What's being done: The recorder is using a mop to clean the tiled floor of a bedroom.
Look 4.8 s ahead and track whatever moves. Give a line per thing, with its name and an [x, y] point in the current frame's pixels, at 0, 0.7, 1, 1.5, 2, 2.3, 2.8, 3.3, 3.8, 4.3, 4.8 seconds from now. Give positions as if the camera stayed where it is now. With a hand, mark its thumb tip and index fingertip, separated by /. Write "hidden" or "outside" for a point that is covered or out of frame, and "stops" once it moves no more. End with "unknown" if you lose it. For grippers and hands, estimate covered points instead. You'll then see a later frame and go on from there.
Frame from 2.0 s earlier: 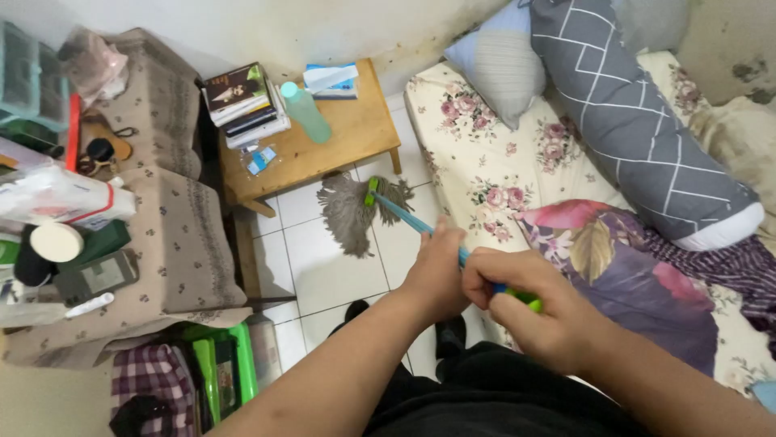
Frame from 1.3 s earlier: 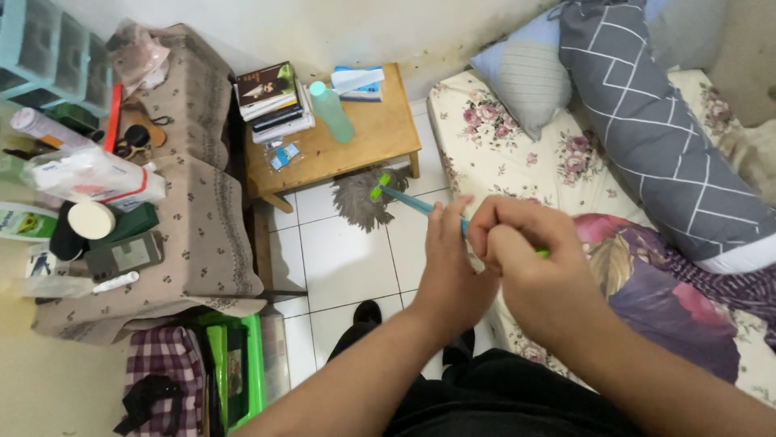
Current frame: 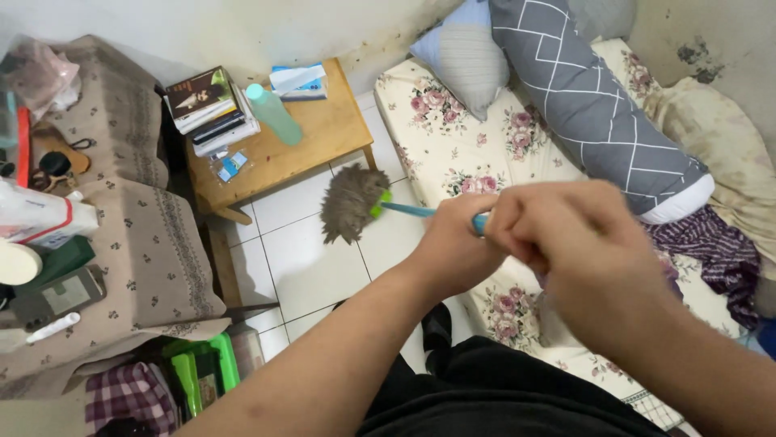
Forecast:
string mop with blue and green handle: [407, 210] [396, 228] [320, 260] [286, 278] [392, 297] [371, 377] outside outside outside outside outside
left hand: [520, 236]/[518, 227] [506, 218]/[495, 221] [426, 257]/[407, 254] [395, 265]/[376, 269] [514, 289]/[522, 279] [516, 396]/[511, 343] outside outside outside outside outside
right hand: [529, 225]/[542, 253] [553, 199]/[572, 201] [422, 253]/[434, 263] [374, 254]/[389, 283] [477, 312]/[471, 265] outside outside outside outside unknown

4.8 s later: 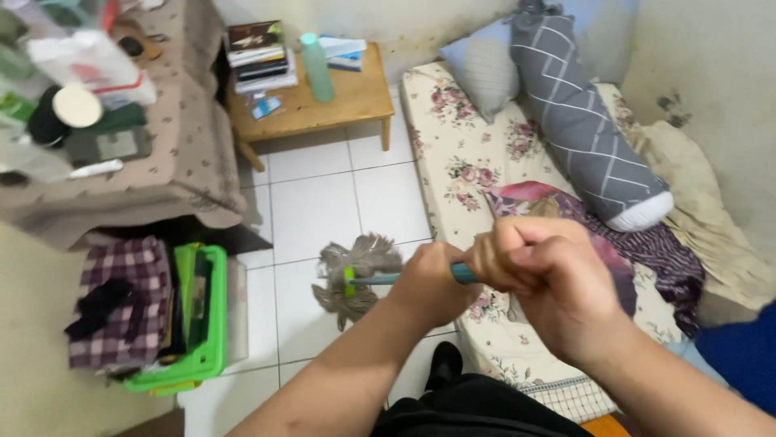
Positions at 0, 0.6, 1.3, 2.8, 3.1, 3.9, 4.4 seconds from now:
string mop with blue and green handle: [378, 279] [259, 304] [336, 282] [572, 436] outside outside outside
left hand: [477, 279]/[471, 280] [371, 312]/[355, 310] [438, 310]/[432, 310] [646, 420]/[654, 419] outside/[742, 436] outside [640, 429]/[625, 421]
right hand: [523, 255]/[539, 273] [349, 303]/[369, 325] [387, 309]/[414, 331] outside outside outside outside

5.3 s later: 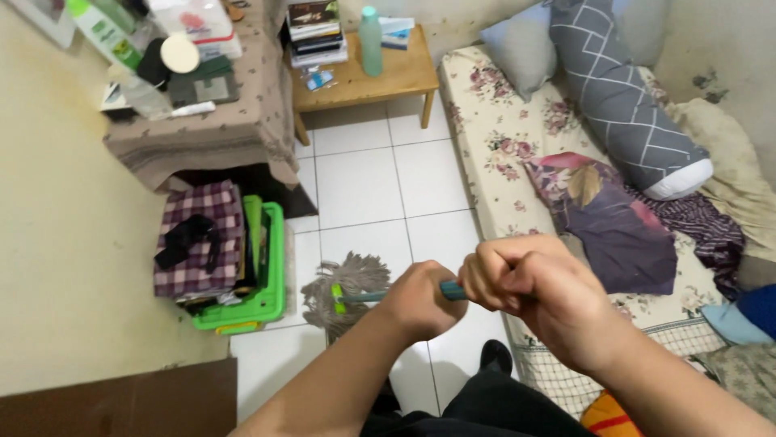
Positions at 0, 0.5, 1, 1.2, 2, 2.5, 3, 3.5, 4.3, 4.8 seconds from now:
string mop with blue and green handle: [367, 297] [288, 306] [377, 280] [463, 266] [467, 234] [312, 254] [297, 245] [420, 171] [551, 79] [409, 96]
left hand: [459, 293]/[448, 309] [390, 295]/[382, 305] [466, 291]/[457, 283] [551, 288]/[545, 280] [552, 271]/[533, 265] [417, 251]/[406, 271] [392, 271]/[372, 278] [521, 190]/[495, 191] [592, 139]/[590, 140] [486, 121]/[473, 139]
right hand: [514, 279]/[528, 292] [399, 283]/[413, 299] [502, 283]/[527, 303] [602, 269]/[625, 297] [562, 256]/[592, 256] [416, 245]/[430, 245] [400, 252]/[414, 263] [555, 113]/[577, 138] [594, 84]/[589, 91] [503, 21]/[519, 30]

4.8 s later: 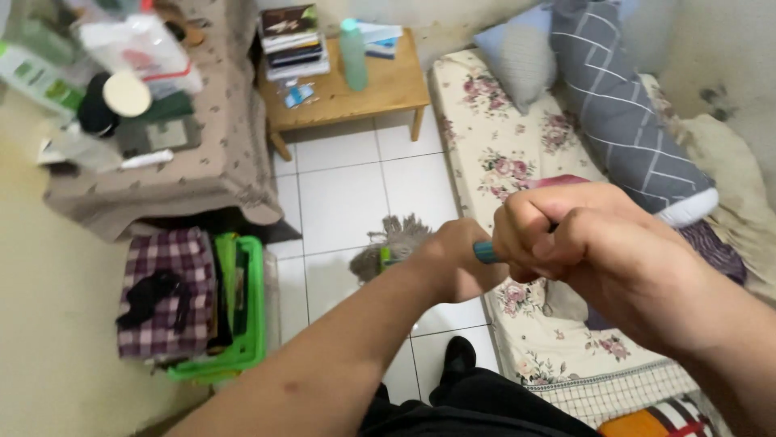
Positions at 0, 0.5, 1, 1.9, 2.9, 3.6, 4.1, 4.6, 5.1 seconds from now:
string mop with blue and green handle: [400, 257] [271, 263] [384, 253] [393, 235] [310, 230] [571, 128] [564, 102] [485, 92] [427, 69]
left hand: [502, 269]/[484, 280] [362, 275]/[347, 278] [475, 282]/[461, 274] [481, 270]/[466, 262] [400, 249]/[385, 250] [616, 173]/[606, 172] [601, 157]/[586, 157] [534, 160]/[501, 120] [475, 121]/[468, 112]
right hand: [551, 240]/[575, 254] [343, 285]/[368, 291] [489, 283]/[508, 294] [468, 271]/[503, 277] [410, 231]/[436, 243] [678, 131]/[655, 131] [684, 110]/[696, 113] [567, 95]/[573, 108] [513, 77]/[526, 76]

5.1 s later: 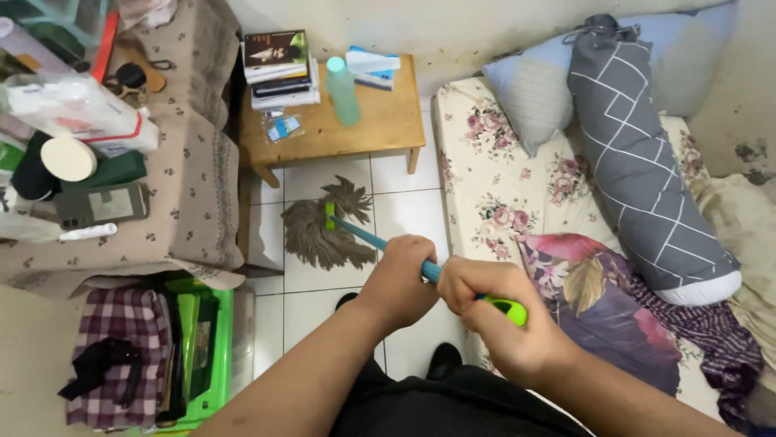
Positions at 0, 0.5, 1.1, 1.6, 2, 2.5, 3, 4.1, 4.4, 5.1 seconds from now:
string mop with blue and green handle: [366, 235] [303, 205] [397, 218] [361, 209] [385, 207] [447, 232] [435, 215] [495, 277] [487, 253] [560, 323]
left hand: [438, 282]/[430, 267] [388, 278]/[349, 221] [473, 298]/[461, 265] [408, 290]/[398, 238] [422, 289]/[410, 227] [511, 315]/[509, 259] [468, 302]/[458, 243] [513, 315]/[504, 289] [504, 331]/[511, 287] [641, 377]/[650, 316]
right hand: [467, 314]/[487, 311] [360, 275]/[373, 273] [489, 316]/[508, 319] [413, 291]/[419, 285] [456, 280]/[460, 278] [540, 341]/[554, 340] [484, 292]/[486, 289] [565, 376]/[573, 377] [534, 317]/[528, 319] [679, 434]/outside

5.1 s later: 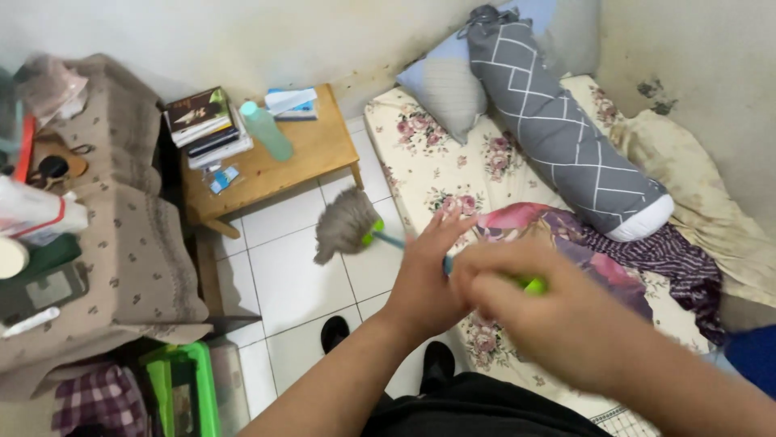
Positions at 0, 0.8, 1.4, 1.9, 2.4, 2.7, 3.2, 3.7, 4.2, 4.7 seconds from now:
string mop with blue and green handle: [393, 242] [371, 280] [379, 294] [392, 287] [208, 372] [100, 416] [95, 429] [238, 389] [221, 393] [221, 398]
left hand: [487, 274]/[477, 220] [455, 296]/[452, 287] [480, 307]/[470, 285] [474, 326]/[470, 294] [341, 335]/[331, 337] [247, 386]/[247, 382] [239, 408]/[245, 403] [350, 390]/[370, 370] [355, 336]/[354, 343] [339, 331]/[333, 340]
right hand: [468, 292]/[468, 307] [480, 317]/[486, 313] [493, 324]/[487, 331] [417, 360]/[409, 367] [245, 395]/[243, 368] outside/[116, 427] outside outside [239, 336]/[275, 359] [271, 313]/[297, 338]

